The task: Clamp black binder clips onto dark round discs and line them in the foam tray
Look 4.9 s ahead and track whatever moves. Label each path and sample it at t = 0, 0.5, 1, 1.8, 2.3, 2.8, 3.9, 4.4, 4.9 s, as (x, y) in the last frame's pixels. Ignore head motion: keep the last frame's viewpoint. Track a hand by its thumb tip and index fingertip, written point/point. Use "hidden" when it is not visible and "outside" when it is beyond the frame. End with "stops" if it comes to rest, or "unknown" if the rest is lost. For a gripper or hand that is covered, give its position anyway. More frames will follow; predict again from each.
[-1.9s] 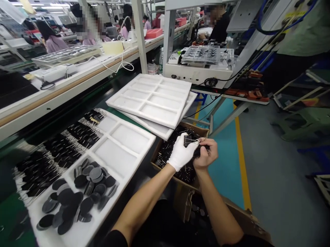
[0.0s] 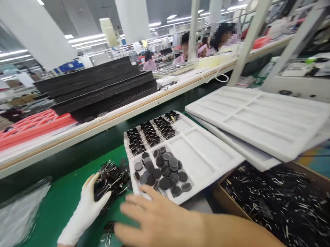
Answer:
handful of black binder clips: hidden hidden hidden (270, 180) (269, 179) (275, 180) outside (140, 128) (93, 171)
right hand: (134, 230)/(119, 222) (327, 221)/(313, 206) (286, 185)/(294, 183) (277, 180)/(284, 180) (270, 175)/(275, 178) (275, 168)/(274, 171) outside/(327, 149) (129, 123)/(132, 120) (86, 166)/(87, 167)

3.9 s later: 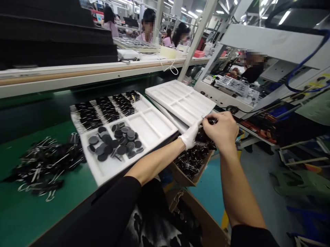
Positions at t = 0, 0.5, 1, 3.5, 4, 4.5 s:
handful of black binder clips: (206, 130) (95, 93) (11, 148) hidden hidden hidden
left hand: (203, 117)/(212, 125) (62, 80)/(95, 89) outside/(8, 135) (37, 135)/(37, 136) (178, 153)/(179, 154) (184, 146)/(182, 149)
right hand: (205, 119)/(205, 118) (78, 80)/(83, 80) outside unknown

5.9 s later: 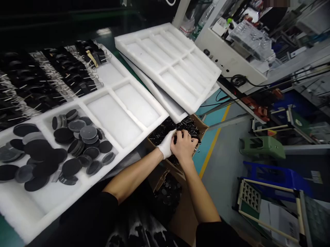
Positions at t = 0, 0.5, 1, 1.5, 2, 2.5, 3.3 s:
handful of black binder clips: (180, 137) (213, 134) hidden hidden hidden hidden hidden
left hand: (177, 129)/(183, 134) (202, 118)/(212, 124) unknown
right hand: (176, 137)/(176, 134) (195, 132)/(199, 125) unknown

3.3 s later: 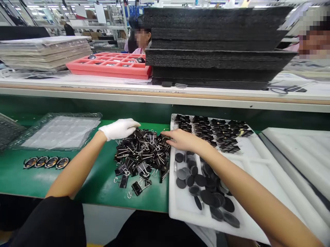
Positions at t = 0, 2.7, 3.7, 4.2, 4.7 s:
round black casing with gold inside: hidden (71, 167) (64, 166) (62, 166) hidden
left hand: (135, 129)/(141, 127) (166, 125)/(163, 126) (80, 158)/(74, 148) (70, 172)/(66, 158) unknown
right hand: (168, 141)/(161, 133) (189, 220)/(181, 211) (191, 223)/(186, 212) unknown

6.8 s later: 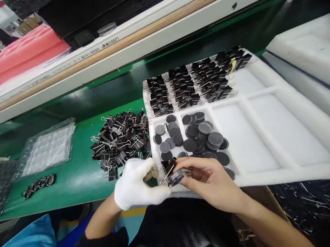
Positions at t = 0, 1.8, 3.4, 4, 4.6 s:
round black casing with gold inside: (178, 178) (91, 128) hidden (90, 124) (103, 142)
dark round disc: (178, 176) (90, 127) hidden (89, 123) (102, 140)
black binder clip: (168, 168) (72, 144) (79, 138) (63, 133) (82, 135)
right hand: (177, 180)/(173, 174) (87, 127)/(88, 127) unknown

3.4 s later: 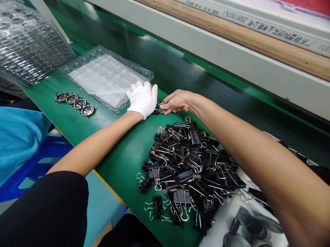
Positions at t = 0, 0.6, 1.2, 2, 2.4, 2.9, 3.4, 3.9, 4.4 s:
round black casing with gold inside: hidden (174, 102) outside hidden hidden hidden hidden outside outside
dark round disc: hidden (174, 100) outside hidden hidden hidden hidden outside outside
black binder clip: (157, 108) (168, 100) hidden hidden hidden hidden hidden outside outside
left hand: (155, 87)/(148, 88) (160, 94)/(157, 101) (203, 128)/(181, 135) outside outside unknown

